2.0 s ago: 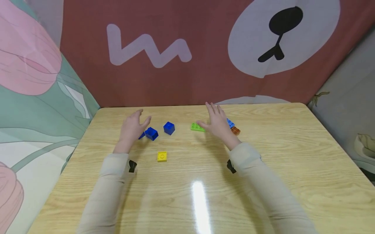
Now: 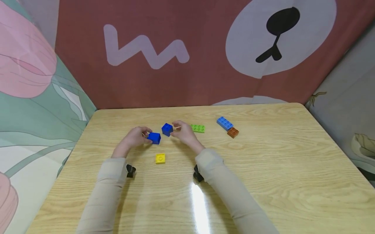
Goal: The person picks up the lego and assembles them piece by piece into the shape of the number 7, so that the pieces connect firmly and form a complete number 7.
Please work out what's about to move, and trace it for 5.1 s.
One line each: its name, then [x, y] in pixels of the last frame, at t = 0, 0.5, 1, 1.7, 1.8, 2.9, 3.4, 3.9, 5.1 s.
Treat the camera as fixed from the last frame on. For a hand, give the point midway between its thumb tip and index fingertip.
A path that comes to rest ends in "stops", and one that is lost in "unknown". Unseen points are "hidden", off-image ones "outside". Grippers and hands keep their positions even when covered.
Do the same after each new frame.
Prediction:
dark blue square brick: [154, 138] [151, 134] [146, 132] [154, 130] [155, 130] [179, 133] [187, 136] [190, 136] [191, 138]
dark blue square brick: [167, 129] [167, 129] [167, 129] [179, 124] [181, 124] [200, 122] [200, 124] [198, 126] [191, 129]
left hand: [153, 137] [150, 133] [147, 128] [155, 128] [156, 128] [181, 131] [189, 134] [192, 134] [191, 126]
right hand: [173, 128] [170, 128] [170, 129] [182, 122] [183, 122] [203, 120] [203, 122] [201, 124] [195, 126]

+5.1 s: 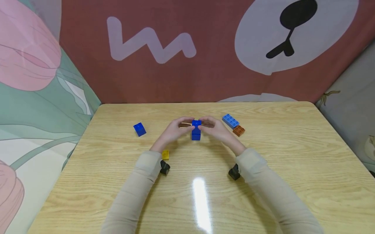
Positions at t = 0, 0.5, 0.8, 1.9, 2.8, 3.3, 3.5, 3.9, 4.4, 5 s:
left hand: [196, 123] [197, 124] [198, 124] [197, 124] [198, 123] [176, 119] [165, 117] [147, 115] [138, 120] [138, 127]
right hand: [200, 123] [200, 124] [200, 123] [200, 124] [203, 128] [206, 128] stops

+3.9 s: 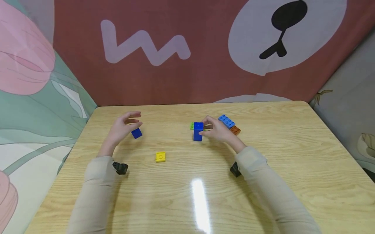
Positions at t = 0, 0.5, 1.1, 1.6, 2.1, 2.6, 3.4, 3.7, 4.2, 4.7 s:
dark blue square brick: [137, 133] [137, 133] [136, 131] [136, 132] [147, 126] [169, 120] [188, 117] [194, 118] [197, 119] [198, 120]
left hand: [143, 117] [134, 122] [134, 129] [136, 130] [147, 124] [169, 117] [188, 115] [193, 115] [197, 116] [198, 116]

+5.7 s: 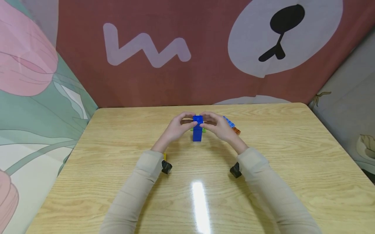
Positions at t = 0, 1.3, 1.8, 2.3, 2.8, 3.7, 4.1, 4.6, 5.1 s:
dark blue square brick: [197, 138] [197, 138] [193, 137] [190, 137] [190, 137] [193, 137] stops
dark blue square brick: [197, 131] [197, 131] [193, 131] [190, 130] [190, 131] [193, 131] [197, 131] stops
dark blue square brick: [198, 122] [197, 122] [193, 122] [190, 122] [190, 122] [194, 123] [198, 122] stops
lime green flat plate: [203, 130] [203, 130] [203, 130] [203, 130] [199, 126] [205, 120] [210, 113] [207, 106] [197, 108]
left hand: [198, 118] [198, 121] [193, 121] [190, 122] [190, 122] [194, 121] [197, 120] [198, 119] [190, 112]
right hand: [202, 119] [201, 119] [206, 123] [206, 125] [205, 127] [210, 123] [215, 116] [212, 111] [205, 112]

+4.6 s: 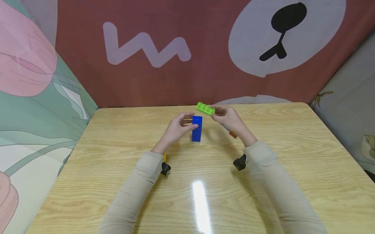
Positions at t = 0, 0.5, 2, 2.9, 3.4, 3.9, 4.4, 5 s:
lime green flat plate: [206, 109] [198, 111] [192, 116] [195, 118] stops
left hand: [198, 120] [190, 112] [188, 114] [197, 122] stops
right hand: [212, 111] [205, 112] [200, 117] [200, 117] stops

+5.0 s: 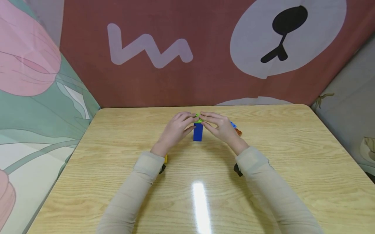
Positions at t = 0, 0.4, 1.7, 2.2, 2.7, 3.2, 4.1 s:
left hand: [199, 123] [199, 124] [199, 123] [190, 121] [174, 131] [168, 142] [168, 159]

